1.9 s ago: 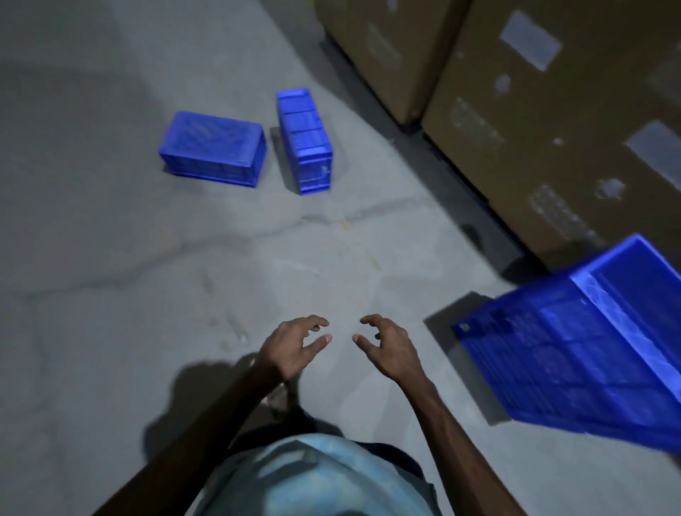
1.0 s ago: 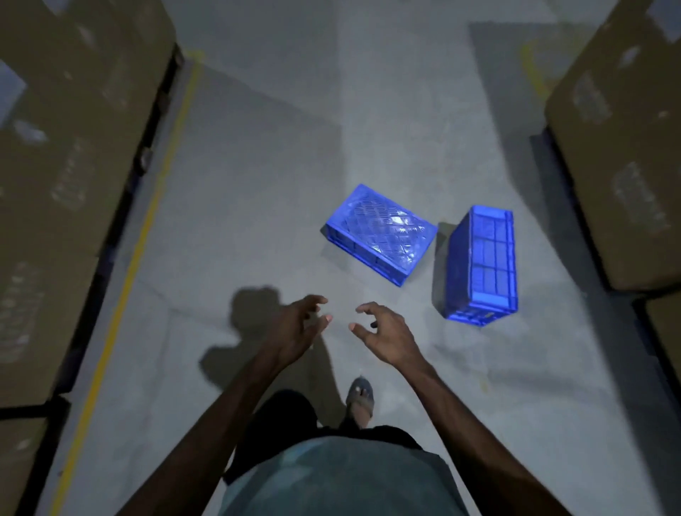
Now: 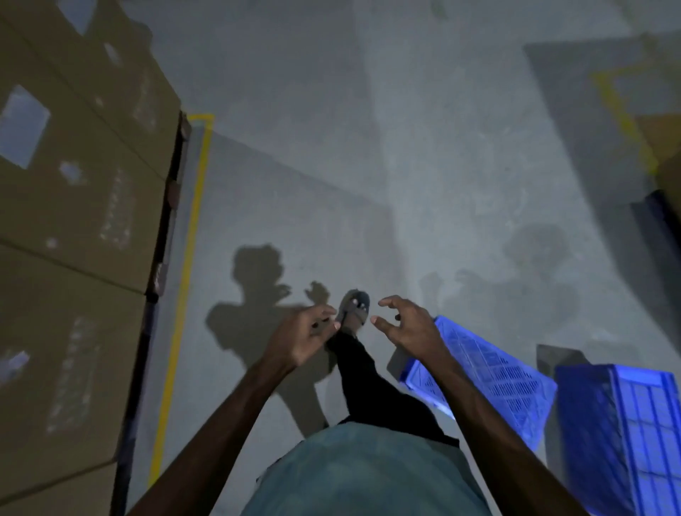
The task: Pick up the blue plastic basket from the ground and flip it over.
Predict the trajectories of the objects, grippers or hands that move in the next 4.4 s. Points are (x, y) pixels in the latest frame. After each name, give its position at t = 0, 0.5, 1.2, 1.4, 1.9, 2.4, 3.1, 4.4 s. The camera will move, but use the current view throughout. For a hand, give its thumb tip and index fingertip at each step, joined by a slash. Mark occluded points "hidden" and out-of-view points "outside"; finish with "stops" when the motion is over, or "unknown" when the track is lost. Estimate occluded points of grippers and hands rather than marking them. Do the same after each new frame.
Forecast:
left hand: (336, 326)/(335, 316) (380, 155)/(374, 165) (516, 82)/(515, 89) (564, 87)/(561, 93) (644, 151)/(628, 162) (665, 246)/(656, 253) (545, 353)/(547, 355) (561, 412)/(554, 391)
right hand: (373, 321)/(379, 307) (400, 183)/(405, 184) (537, 134)/(541, 145) (559, 147)/(561, 159) (599, 203)/(589, 219) (591, 254)/(574, 262) (480, 329)/(465, 333) (406, 345)/(416, 342)

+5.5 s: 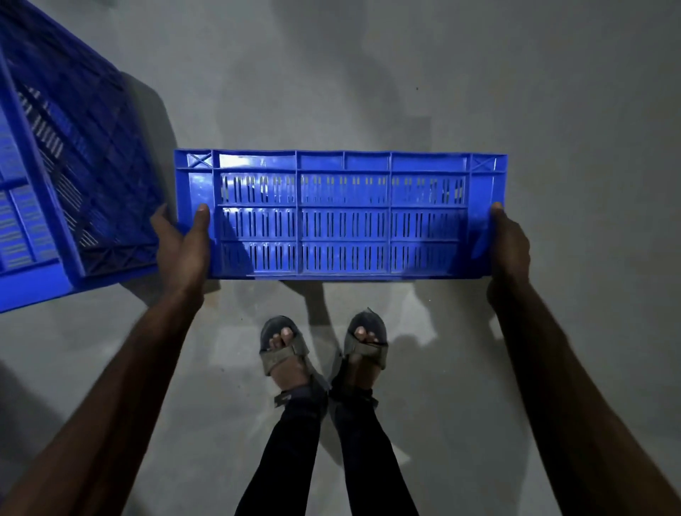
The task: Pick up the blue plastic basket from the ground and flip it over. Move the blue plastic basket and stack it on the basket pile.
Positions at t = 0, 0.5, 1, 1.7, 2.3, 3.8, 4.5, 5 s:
blue plastic basket: (342, 215) (341, 245) (341, 275) (341, 328) (345, 340) (345, 337) outside hidden

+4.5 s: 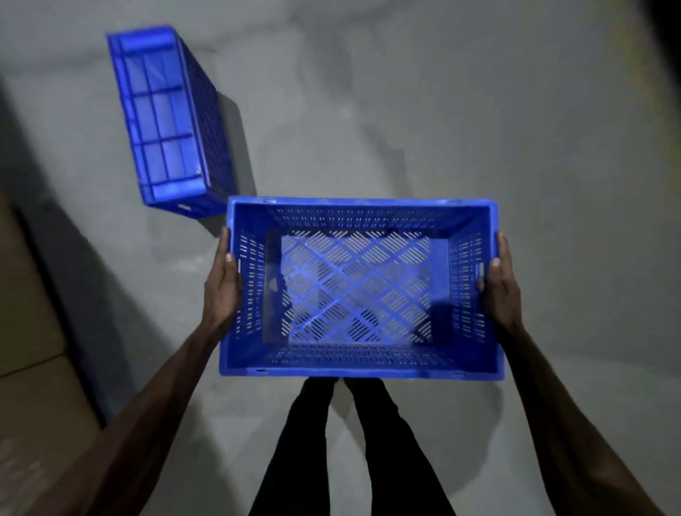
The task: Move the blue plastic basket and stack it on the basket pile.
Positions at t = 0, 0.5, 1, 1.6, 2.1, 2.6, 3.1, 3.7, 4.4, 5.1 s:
blue plastic basket: (362, 287) (403, 290) (562, 28) outside outside outside outside outside outside outside
left hand: (233, 250)/(224, 229) (139, 176)/(122, 114) outside outside outside outside outside outside outside outside
right hand: (497, 259)/(500, 235) outside outside outside outside outside outside outside unknown

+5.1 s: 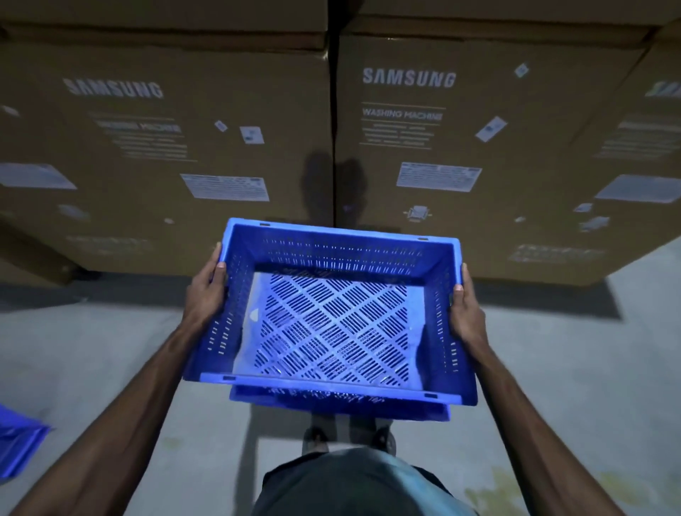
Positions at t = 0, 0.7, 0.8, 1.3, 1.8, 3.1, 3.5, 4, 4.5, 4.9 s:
blue plastic basket: (337, 314) (341, 318) (339, 317) (335, 318) (341, 329) (344, 327) (343, 327) (348, 335) (346, 338) (343, 340)
left hand: (223, 262)/(218, 241) (228, 271)/(204, 249) (232, 272)/(199, 248) (322, 358)/(324, 337) (326, 390)/(302, 385) (324, 387)/(295, 383) (320, 391)/(289, 387) (330, 402)/(295, 399) (326, 410)/(292, 411) (323, 409)/(292, 409)
right hand: (457, 286)/(465, 267) (457, 288)/(465, 268) (462, 296)/(471, 277) (416, 359)/(420, 338) (381, 401)/(387, 368) (380, 392)/(399, 389) (377, 398)/(398, 396) (386, 406)/(410, 404) (383, 414)/(406, 411) (381, 412)/(405, 414)

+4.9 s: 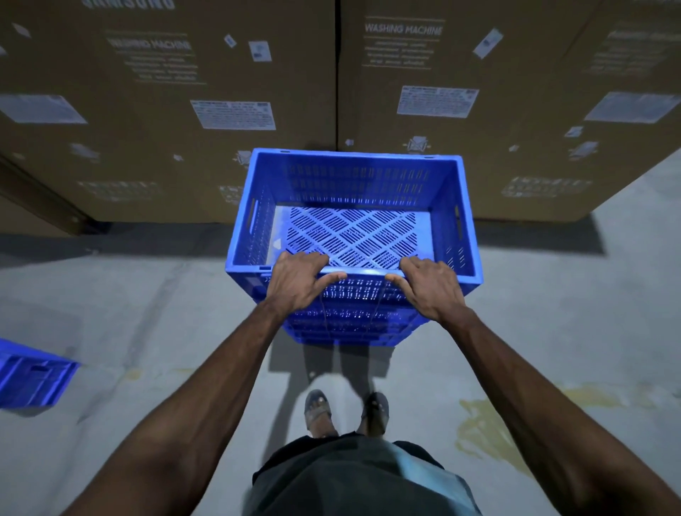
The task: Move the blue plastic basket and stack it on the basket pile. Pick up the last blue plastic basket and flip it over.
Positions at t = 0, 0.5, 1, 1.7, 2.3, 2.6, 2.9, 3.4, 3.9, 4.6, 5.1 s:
left hand: (342, 271)/(314, 277) (342, 274)/(318, 277) (326, 316)/(322, 319) outside outside outside outside outside outside outside outside
right hand: (391, 272)/(411, 276) (388, 273)/(408, 274) (341, 314)/(346, 303) (230, 469)/(246, 458) outside outside outside outside outside outside outside

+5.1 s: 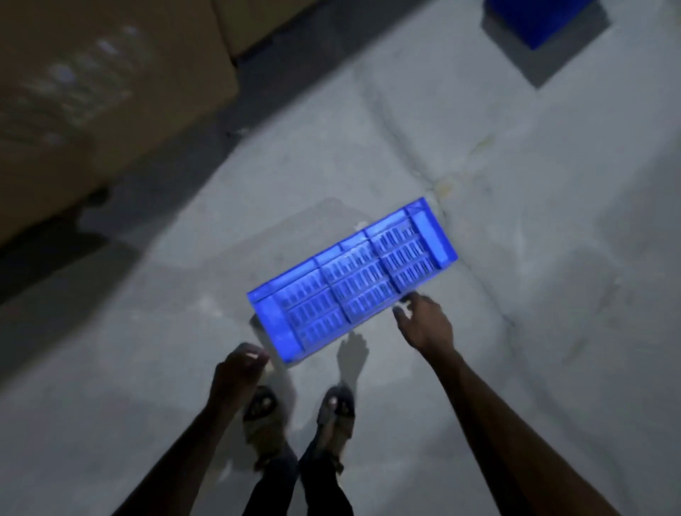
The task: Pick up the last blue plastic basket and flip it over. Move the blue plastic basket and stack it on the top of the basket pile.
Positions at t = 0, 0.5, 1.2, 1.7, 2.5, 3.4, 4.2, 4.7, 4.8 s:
blue plastic basket: (352, 280) (347, 270) (370, 283) (351, 291) (350, 299) (350, 297) (359, 349) outside outside
left hand: (271, 352)/(265, 361) (277, 295)/(267, 300) (266, 251)/(279, 273) (259, 301)/(262, 311) (299, 274)/(283, 259) (280, 257)/(277, 240) (242, 296)/(241, 265) outside unknown
right hand: (395, 308)/(402, 304) (397, 233)/(429, 214) (448, 274)/(474, 280) (408, 365)/(413, 362) (421, 315)/(434, 312) (427, 308)/(439, 295) (499, 356)/(510, 331) outside outside

